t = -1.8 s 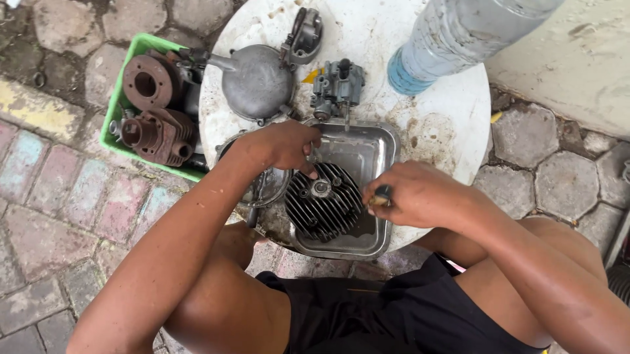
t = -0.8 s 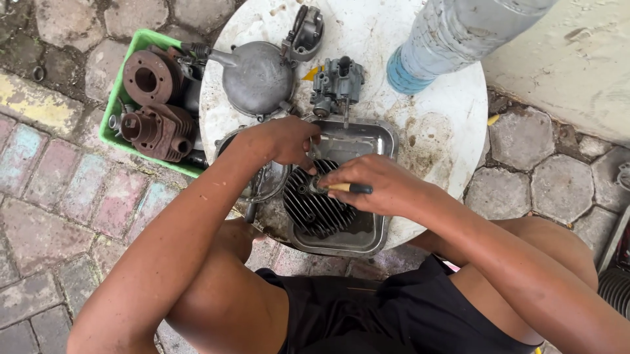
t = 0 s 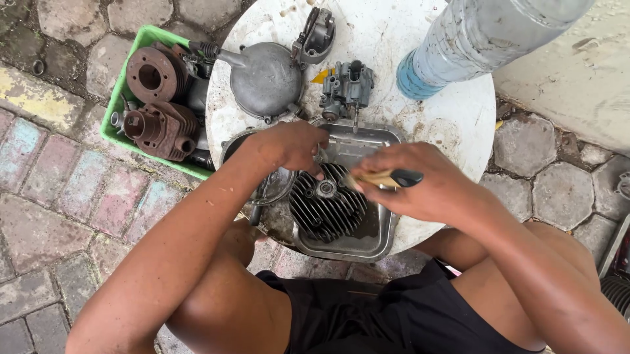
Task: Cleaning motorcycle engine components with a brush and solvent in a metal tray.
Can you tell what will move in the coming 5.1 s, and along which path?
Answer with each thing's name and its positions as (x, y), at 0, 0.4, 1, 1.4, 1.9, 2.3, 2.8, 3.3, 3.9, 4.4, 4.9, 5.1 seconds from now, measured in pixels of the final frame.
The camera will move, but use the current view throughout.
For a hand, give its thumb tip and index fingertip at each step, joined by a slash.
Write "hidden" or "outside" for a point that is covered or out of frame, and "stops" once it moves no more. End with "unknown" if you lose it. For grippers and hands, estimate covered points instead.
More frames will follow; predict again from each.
small paintbrush with wooden, black-tipped handle: (382, 178) (385, 208) (381, 222) (384, 213) (368, 191) (372, 191) (361, 194) (399, 191) (380, 211) (382, 208) (400, 187) (370, 198)
left hand: (321, 178)/(323, 149) (326, 189)/(329, 158) (329, 168)/(332, 154) (329, 170)/(333, 157) (322, 173)/(333, 148) (323, 174)/(331, 148) (322, 174)/(329, 147) (324, 173)/(330, 147) (322, 189)/(334, 160) stops
right hand: (363, 185)/(358, 177) (379, 217)/(378, 209) (375, 231)/(373, 217) (379, 227)/(375, 222) (373, 210)/(357, 193) (373, 207)/(359, 193) (367, 211)/(355, 196) (393, 201)/(389, 191) (377, 220)/(376, 213) (376, 214)/(378, 207) (398, 201)/(389, 185) (370, 220)/(362, 204)

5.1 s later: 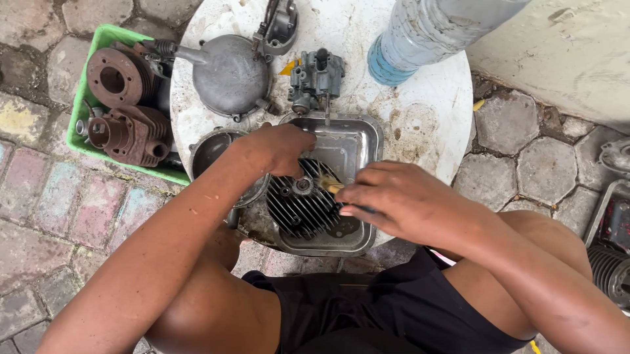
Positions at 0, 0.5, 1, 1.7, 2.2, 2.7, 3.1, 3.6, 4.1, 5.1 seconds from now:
small paintbrush with wooden, black-tipped handle: (345, 194) (346, 190) (378, 210) (334, 196) (346, 190) (359, 217) (361, 216) (356, 219) (365, 236) (315, 243)
right hand: (346, 217)/(337, 200) (349, 214)/(341, 200) (371, 227)/(367, 219) (335, 218)/(327, 203) (349, 213)/(334, 194) (356, 228)/(357, 229) (359, 237)/(362, 232) (361, 241)/(352, 226) (366, 247)/(372, 246) (327, 271)/(325, 257)

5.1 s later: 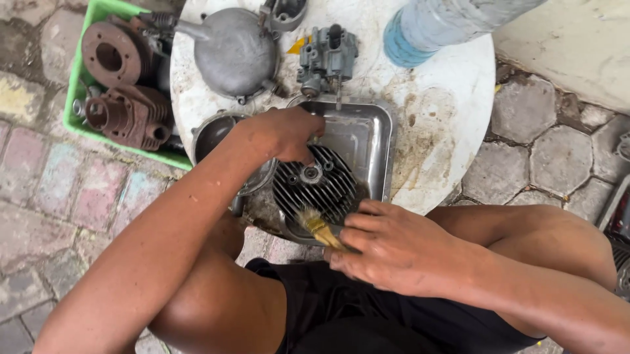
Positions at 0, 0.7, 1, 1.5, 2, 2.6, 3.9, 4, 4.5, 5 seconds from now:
small paintbrush with wooden, black-tipped handle: (328, 237) (372, 230) (344, 193) (357, 193) (356, 206) (349, 201) (347, 209) (342, 214) (342, 225) (342, 228)
left hand: (311, 166)/(318, 134) (315, 162)/(321, 134) (307, 137)/(319, 122) (305, 160)/(315, 139) (306, 163)/(317, 137) stops
right hand: (340, 267)/(338, 251) (364, 247)/(359, 243) (353, 214)/(334, 196) (355, 207)/(353, 199) (355, 224)/(348, 213) (347, 215)/(342, 208) (339, 221)/(339, 219) (336, 228)/(330, 221) (342, 239)/(338, 239) (340, 242)/(335, 236)

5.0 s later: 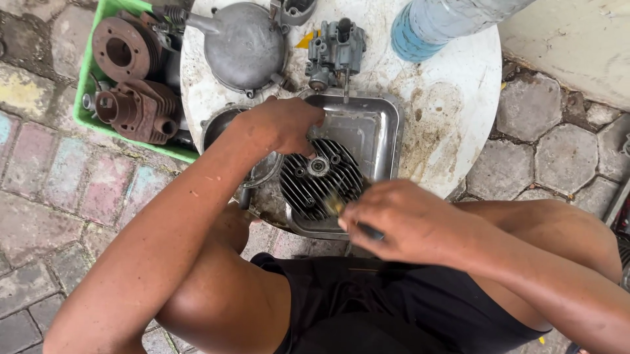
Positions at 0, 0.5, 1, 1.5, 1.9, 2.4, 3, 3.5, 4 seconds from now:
small paintbrush with wooden, black-tipped handle: (349, 217) (363, 227) (374, 219) (370, 201) (371, 196) (359, 162) (373, 154) (365, 142) (414, 169)
right hand: (347, 231)/(343, 226) (360, 244)/(361, 247) (377, 230)/(382, 234) (367, 214)/(360, 207) (364, 204)/(356, 195) (352, 176)/(347, 168) (364, 159)/(366, 160) (354, 155)/(353, 149) (400, 165)/(401, 170)

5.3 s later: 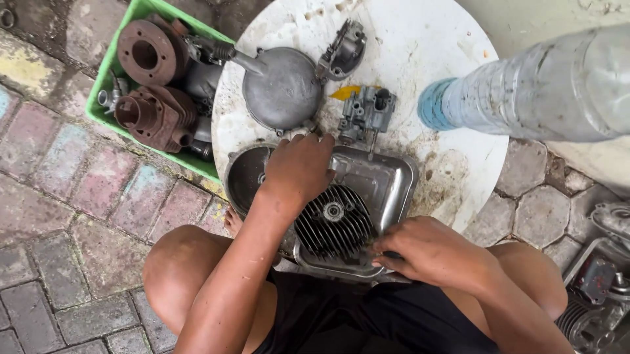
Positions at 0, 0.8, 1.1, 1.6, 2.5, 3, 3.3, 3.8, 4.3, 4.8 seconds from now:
small paintbrush with wooden, black-tipped handle: (382, 254) (364, 221) (357, 208) (355, 216) (350, 210) (348, 216) (353, 212) (358, 225) (340, 223) (347, 222)
left hand: (329, 173)/(326, 147) (356, 148)/(349, 126) (357, 138)/(350, 114) (361, 138)/(358, 114) (364, 138)/(358, 123) (365, 138)/(358, 120) (366, 138)/(359, 121) (364, 138)/(359, 113) (367, 139)/(361, 119) (368, 136)/(359, 114)
right hand: (376, 260)/(375, 254) (357, 224)/(352, 218) (340, 213)/(337, 204) (343, 219)/(335, 210) (331, 202)/(329, 197) (329, 225)/(327, 216) (336, 216)/(334, 209) (342, 231)/(338, 226) (325, 222)/(324, 215) (328, 220)/(325, 215)

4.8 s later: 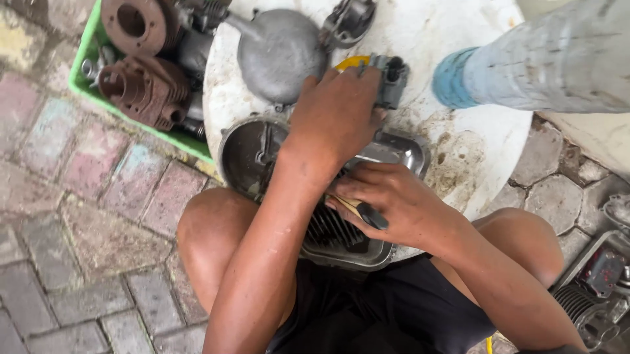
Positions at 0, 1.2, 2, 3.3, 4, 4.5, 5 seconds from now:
small paintbrush with wooden, black-tipped handle: (355, 206) (356, 194) (352, 190) (361, 188) (358, 205) (355, 209) (362, 190)
right hand: (334, 204)/(330, 198) (352, 203)/(354, 203) (341, 201)/(333, 195) (349, 202)/(336, 195) (353, 212)/(347, 217) (331, 213)/(323, 208) (341, 193)/(335, 188)

